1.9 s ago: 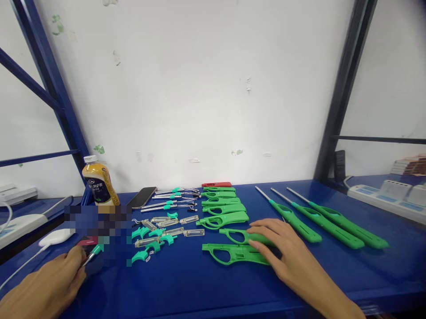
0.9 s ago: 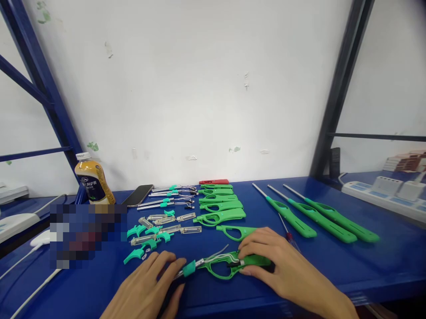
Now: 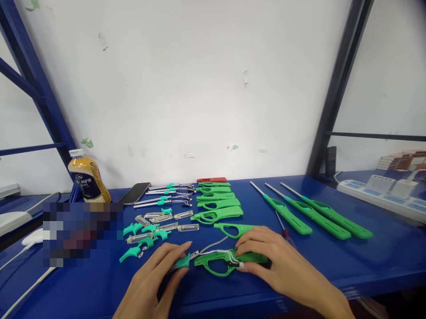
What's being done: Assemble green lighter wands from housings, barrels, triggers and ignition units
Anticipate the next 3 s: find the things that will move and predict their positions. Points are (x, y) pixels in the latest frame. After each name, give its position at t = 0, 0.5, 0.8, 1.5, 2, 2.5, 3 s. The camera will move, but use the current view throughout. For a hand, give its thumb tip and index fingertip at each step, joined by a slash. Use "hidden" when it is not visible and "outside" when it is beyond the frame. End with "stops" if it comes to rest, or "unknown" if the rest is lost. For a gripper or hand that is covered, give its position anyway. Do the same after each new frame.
left hand: (185, 266)/(191, 248) (187, 267)/(194, 259) (186, 265)/(197, 259) (189, 269)/(201, 269) (186, 266)/(192, 274) (188, 267)/(190, 277) (184, 264)/(193, 266)

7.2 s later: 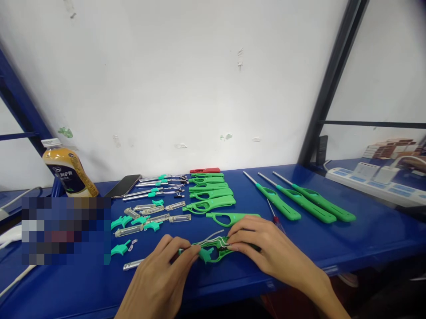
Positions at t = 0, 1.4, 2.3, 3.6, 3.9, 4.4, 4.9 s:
teal plastic trigger: (206, 255) (215, 248) (215, 247) (216, 248) stops
left hand: (185, 254)/(201, 249) (194, 244)/(213, 242) (190, 244)/(211, 243) (189, 246)/(212, 244) stops

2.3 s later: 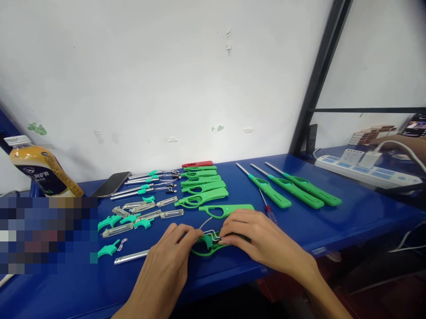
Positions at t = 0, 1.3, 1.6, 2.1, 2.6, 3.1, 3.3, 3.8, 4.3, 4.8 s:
left hand: (181, 240)/(203, 237) (181, 242)/(205, 237) (183, 241)/(204, 236) (183, 243)/(206, 235) (184, 242)/(206, 235) (182, 243)/(206, 235) (184, 242)/(206, 234) (184, 242)/(206, 236) (205, 252)/(211, 240) (205, 250)/(212, 240)
right hand: (219, 241)/(219, 243) (220, 238)/(220, 242) (219, 244)/(221, 246) (220, 241)/(219, 245) (220, 241)/(219, 245) (220, 239)/(220, 242) (220, 240)/(220, 244) (220, 243)/(221, 245) (222, 242)/(225, 249) (221, 250)/(223, 250)

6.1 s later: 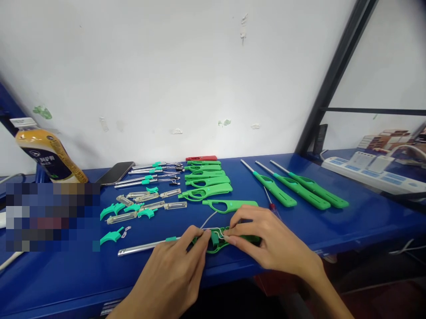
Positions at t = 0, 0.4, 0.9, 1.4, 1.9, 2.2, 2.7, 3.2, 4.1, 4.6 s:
left hand: (198, 247)/(215, 234) (187, 239)/(204, 225) (189, 238)/(200, 233) (191, 235)/(199, 238) (191, 235)/(198, 243) (189, 236)/(194, 242) (190, 236)/(197, 245) (172, 223)/(177, 221) (127, 224)/(126, 230) (131, 218)/(130, 229)
right hand: (226, 238)/(225, 245) (225, 253)/(217, 239) (225, 257)/(214, 242) (224, 255)/(213, 242) (224, 254)/(212, 241) (224, 257)/(213, 242) (223, 255)/(212, 242) (231, 228)/(224, 229) (229, 221)/(221, 222) (176, 206)/(178, 203)

